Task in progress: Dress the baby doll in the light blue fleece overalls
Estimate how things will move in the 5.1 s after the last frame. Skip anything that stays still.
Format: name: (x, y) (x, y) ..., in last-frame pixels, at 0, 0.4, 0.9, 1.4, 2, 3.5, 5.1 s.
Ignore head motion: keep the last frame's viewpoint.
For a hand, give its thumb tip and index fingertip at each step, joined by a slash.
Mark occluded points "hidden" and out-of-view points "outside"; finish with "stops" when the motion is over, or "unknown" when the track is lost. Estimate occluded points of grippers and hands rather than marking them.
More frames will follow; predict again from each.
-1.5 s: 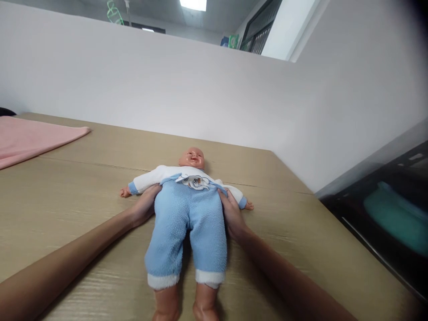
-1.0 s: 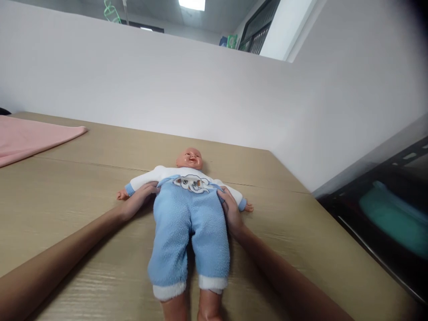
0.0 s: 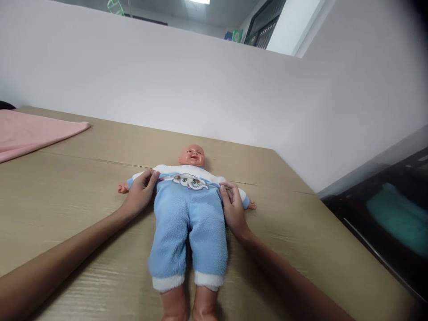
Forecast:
baby doll in white shirt: (191, 190) (188, 187) (188, 184) (186, 178) (188, 183) (188, 179) (191, 180)
light blue fleece overalls: (189, 217) (188, 216) (188, 215) (189, 212) hidden (184, 208) (188, 206)
left hand: (163, 172)/(160, 183) (166, 176)/(165, 179) (162, 180)/(162, 181) (156, 193)/(159, 189) unknown
right hand: (221, 185)/(221, 185) (206, 160)/(209, 157) (157, 179)/(146, 177) (170, 167)/(157, 161) (173, 169)/(159, 168) (188, 163)/(186, 172) (202, 166)/(194, 172)

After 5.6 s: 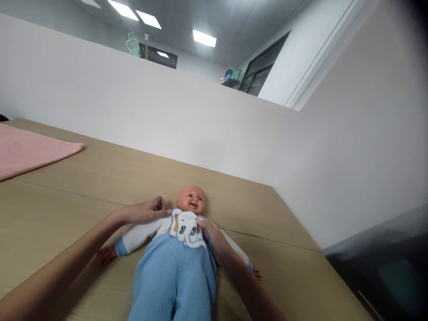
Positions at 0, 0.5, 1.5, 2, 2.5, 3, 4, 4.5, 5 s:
baby doll in white shirt: (184, 232) (183, 235) (184, 238) (183, 245) stops
light blue fleece overalls: (177, 272) (177, 275) (174, 285) (174, 292) (175, 291) (175, 294) (177, 292) (180, 293) (178, 295)
left hand: (174, 212)/(164, 212) (171, 220)/(173, 217) (146, 232)/(144, 219) (217, 235)/(213, 230) (225, 242)/(222, 241) (225, 233)/(216, 232) (208, 220)/(208, 222) (202, 221)/(206, 220) (196, 224)/(204, 219)

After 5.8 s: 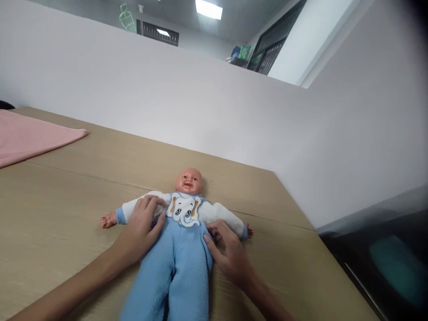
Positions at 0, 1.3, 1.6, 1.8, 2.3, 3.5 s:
baby doll in white shirt: (182, 218) (182, 217) (182, 218) (181, 216) (180, 218) (156, 195)
light blue fleece overalls: (175, 257) (176, 263) (176, 263) (176, 263) (167, 265) (138, 245)
left hand: (168, 211)/(171, 208) (161, 214)/(164, 211) (208, 227)/(214, 210) (214, 223)/(217, 217) (201, 199)/(195, 195) unknown
right hand: (207, 236)/(205, 235) (233, 233)/(235, 218) unknown

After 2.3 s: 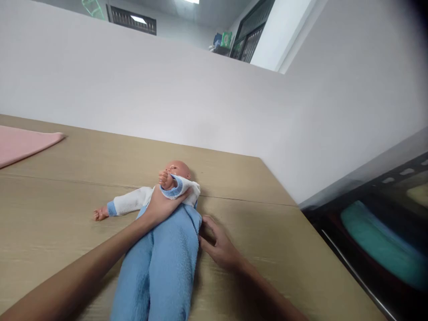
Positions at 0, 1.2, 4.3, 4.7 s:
baby doll in white shirt: (173, 210) (145, 191) hidden hidden
light blue fleece overalls: (163, 254) (132, 240) hidden hidden
right hand: (195, 235)/(193, 223) (153, 211)/(153, 215) (176, 226)/(176, 225) (204, 218)/(198, 216)

